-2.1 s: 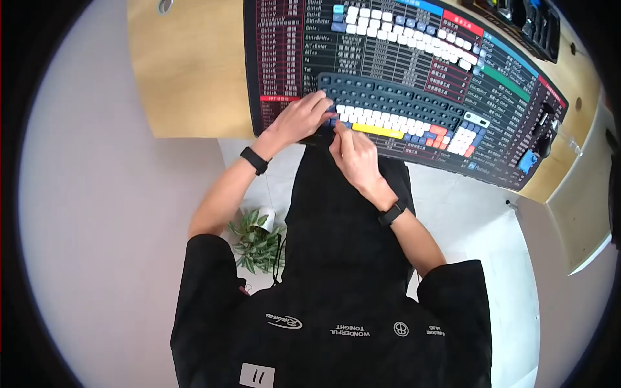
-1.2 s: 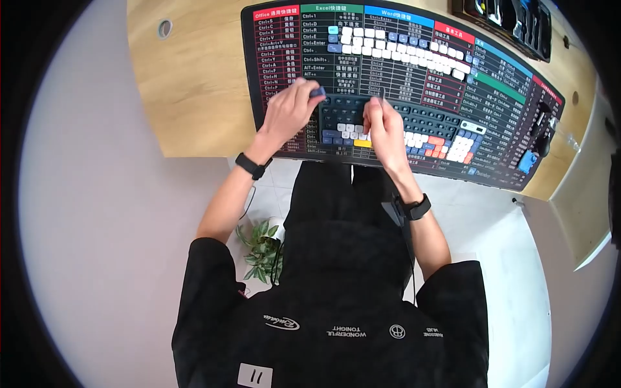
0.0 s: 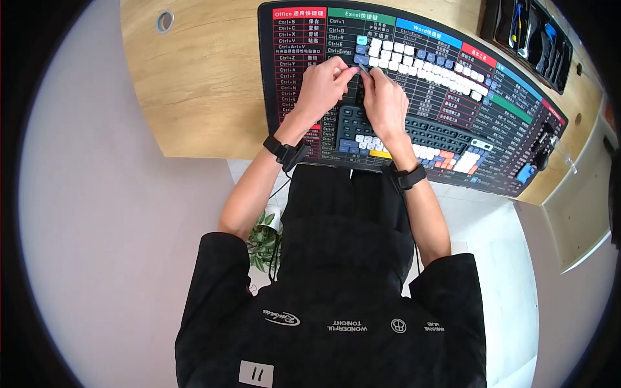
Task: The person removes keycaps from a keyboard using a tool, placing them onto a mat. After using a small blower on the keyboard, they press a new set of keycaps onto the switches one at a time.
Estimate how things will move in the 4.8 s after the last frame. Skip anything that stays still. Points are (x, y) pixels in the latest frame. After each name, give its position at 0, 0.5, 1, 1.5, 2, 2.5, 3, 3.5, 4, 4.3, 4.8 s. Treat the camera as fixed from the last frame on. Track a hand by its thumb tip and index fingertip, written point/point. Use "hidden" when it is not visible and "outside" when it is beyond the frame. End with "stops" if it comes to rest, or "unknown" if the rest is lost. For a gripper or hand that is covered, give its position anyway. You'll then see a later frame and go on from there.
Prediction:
metal pry tool: (365, 69) (364, 69) (409, 142) (377, 157) (390, 154) (375, 153) (394, 145) (380, 101) (388, 73) (388, 72) (380, 71)
white keycap: (359, 138) (359, 138) (359, 138) (359, 138) (359, 138) (359, 138) (360, 140) (367, 106) (378, 78) (379, 75) (374, 73)
left hand: (355, 70)/(348, 77) (356, 70)/(348, 79) (356, 71)/(347, 79) (355, 146)/(345, 137) (360, 146)/(359, 136) (360, 145)/(358, 135) (360, 148)/(358, 138) (365, 116)/(362, 105) (355, 85)/(341, 74) (360, 69)/(340, 66) (361, 72)/(338, 68)
right hand: (363, 74)/(372, 84) (366, 76)/(374, 85) (416, 134)/(400, 132) (380, 166)/(379, 157) (392, 153)/(381, 147) (382, 159)/(376, 149) (406, 139)/(390, 144) (372, 104)/(379, 106) (378, 80)/(385, 85) (380, 77)/(389, 86) (375, 75)/(385, 85)

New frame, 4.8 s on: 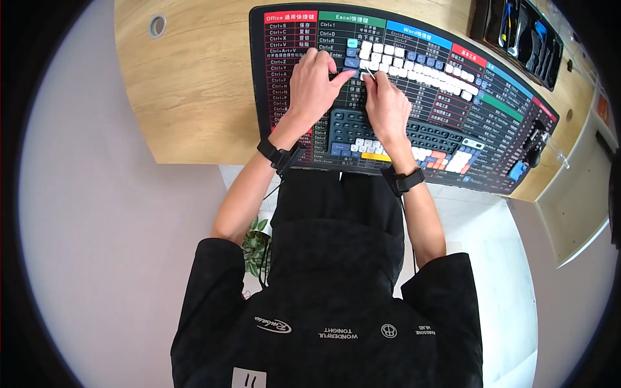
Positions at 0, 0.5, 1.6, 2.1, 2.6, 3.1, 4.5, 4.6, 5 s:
metal pry tool: (371, 74) (370, 72) (381, 150) (388, 135) (416, 122) (383, 97) (381, 76) (381, 77) (408, 134)
white keycap: (368, 143) (368, 143) (368, 143) (362, 148) (367, 140) (372, 102) (374, 78) stops
left hand: (352, 75)/(329, 71) (348, 76)/(327, 72) (358, 149)/(355, 138) (359, 149)/(357, 140) (364, 142)/(359, 137) (370, 102)/(371, 95) (364, 82)/(334, 70) stops
right hand: (366, 77)/(376, 87) (366, 76)/(375, 86) (386, 149)/(380, 145) (394, 128)/(382, 134) (412, 122)/(398, 134) (376, 103)/(381, 108) (375, 78)/(382, 87) (377, 77)/(384, 87) (416, 117)/(409, 123)

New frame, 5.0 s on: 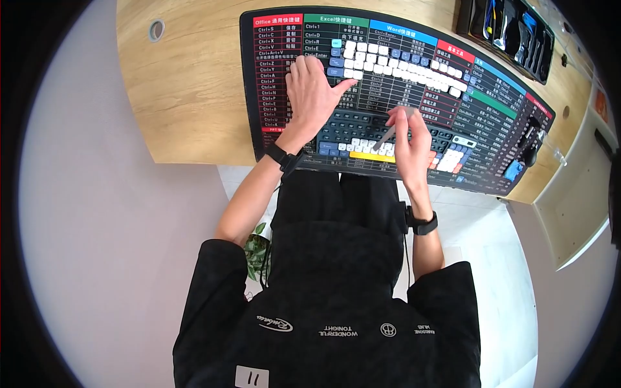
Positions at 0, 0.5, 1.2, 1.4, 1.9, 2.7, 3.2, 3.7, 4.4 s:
metal pry tool: (392, 130) (385, 145) (380, 135) (382, 134) (394, 126) (386, 97) (380, 78) (377, 74) (400, 132)
white keycap: (356, 142) (356, 142) (356, 142) (356, 143) (351, 138) (368, 107) (371, 81) (370, 76) (368, 76)
left hand: (352, 82)/(320, 71) (339, 105)/(315, 96) (357, 148)/(349, 139) (358, 148)/(350, 139) (353, 144)/(346, 139) (371, 108)/(374, 101) (330, 82)/(329, 80) (315, 83)/(312, 82) (345, 131)/(335, 127)
right hand: (399, 112)/(393, 119) (388, 144)/(381, 142) (387, 130)/(377, 131) (389, 128)/(379, 130) (410, 119)/(394, 121) (373, 104)/(378, 109) (371, 83)/(379, 89) (371, 79)/(379, 87) (405, 120)/(394, 125)

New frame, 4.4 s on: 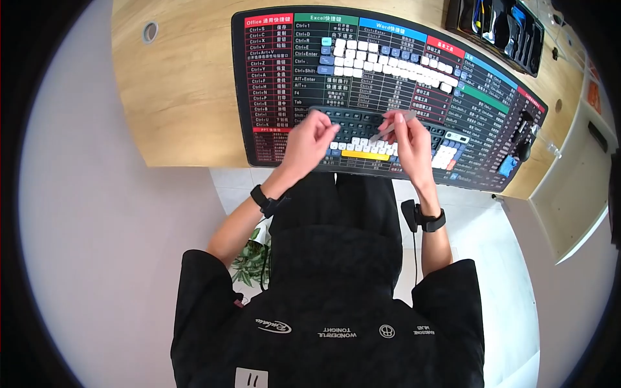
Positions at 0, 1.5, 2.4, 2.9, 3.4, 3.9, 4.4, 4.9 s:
metal pry tool: (392, 127) (396, 117) (382, 71) (375, 69) (400, 123) (386, 141) (387, 131) (401, 127)
white keycap: (356, 141) (357, 127) (371, 78) (368, 74) stops
white keycap: (365, 142) (365, 142) (365, 142) (365, 142) (365, 142) (365, 142) (363, 143) (369, 121)
left hand: (336, 129)/(326, 125) (357, 130)/(351, 127) (348, 90)/(349, 94) (351, 93)/(348, 95) (362, 140)/(356, 124) (366, 147)/(359, 136) (363, 147)/(356, 140) (369, 125)/(366, 122)
right hand: (396, 115)/(385, 121) (391, 115)/(386, 127) (373, 79)/(380, 86) (369, 76)/(378, 83) (401, 118)/(391, 122) (390, 140)/(382, 138) (389, 125)/(379, 131) (411, 110)/(403, 114)

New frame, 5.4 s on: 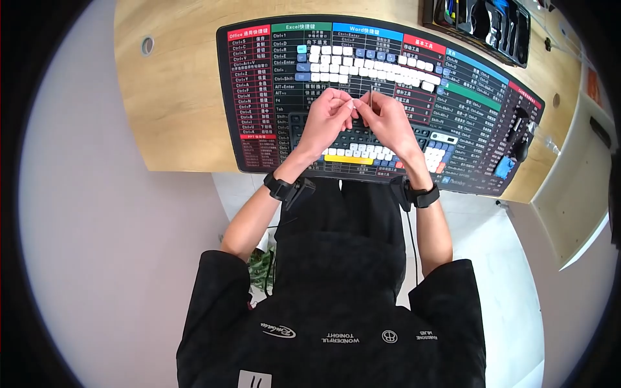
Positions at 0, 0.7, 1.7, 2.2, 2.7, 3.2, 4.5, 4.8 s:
metal pry tool: (371, 99) (362, 78) (386, 143) (371, 163) (365, 166) (382, 151) (371, 80) (370, 79)
white keycap: (352, 103) (355, 81) stops
white keycap: (354, 146) (354, 146) (354, 146) (354, 146) (354, 146) (352, 152) (364, 83) (363, 82)
left hand: (352, 103)/(353, 101) (336, 97)/(342, 99) (354, 159)/(345, 146) (352, 151)/(347, 142) (352, 153)/(347, 143) (352, 152)/(347, 146) (357, 96)/(365, 98) (357, 93)/(367, 95)
right hand: (356, 102)/(361, 111) (356, 82)/(363, 87) (391, 134)/(376, 139) (368, 162)/(366, 153) (361, 168)/(362, 155) (395, 144)/(375, 145) (366, 85)/(375, 92) (364, 84)/(374, 92)

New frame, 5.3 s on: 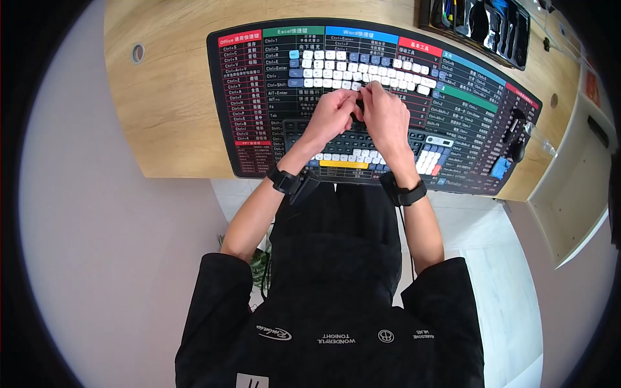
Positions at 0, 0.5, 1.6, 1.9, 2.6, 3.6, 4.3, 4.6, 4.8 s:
metal pry tool: (366, 84) (365, 87) (393, 98) (387, 155) (385, 163) (379, 101) (372, 86) (372, 85) (377, 87)
white keycap: (357, 152) (357, 152) (357, 152) (357, 152) (357, 152) (368, 104) (366, 89) stops
left hand: (353, 101)/(363, 100) (357, 100)/(365, 100) (352, 114)/(357, 118) (349, 163)/(344, 150) (357, 159)/(353, 150) (359, 109)/(363, 102) (359, 100)/(363, 99) unknown
right hand: (363, 90)/(371, 96) (365, 100)/(366, 95) (384, 102)/(380, 98) (395, 150)/(382, 151) (388, 162)/(376, 156) (370, 108)/(371, 113) (370, 90)/(375, 101) (370, 89)/(374, 100) (376, 91)/(378, 103)

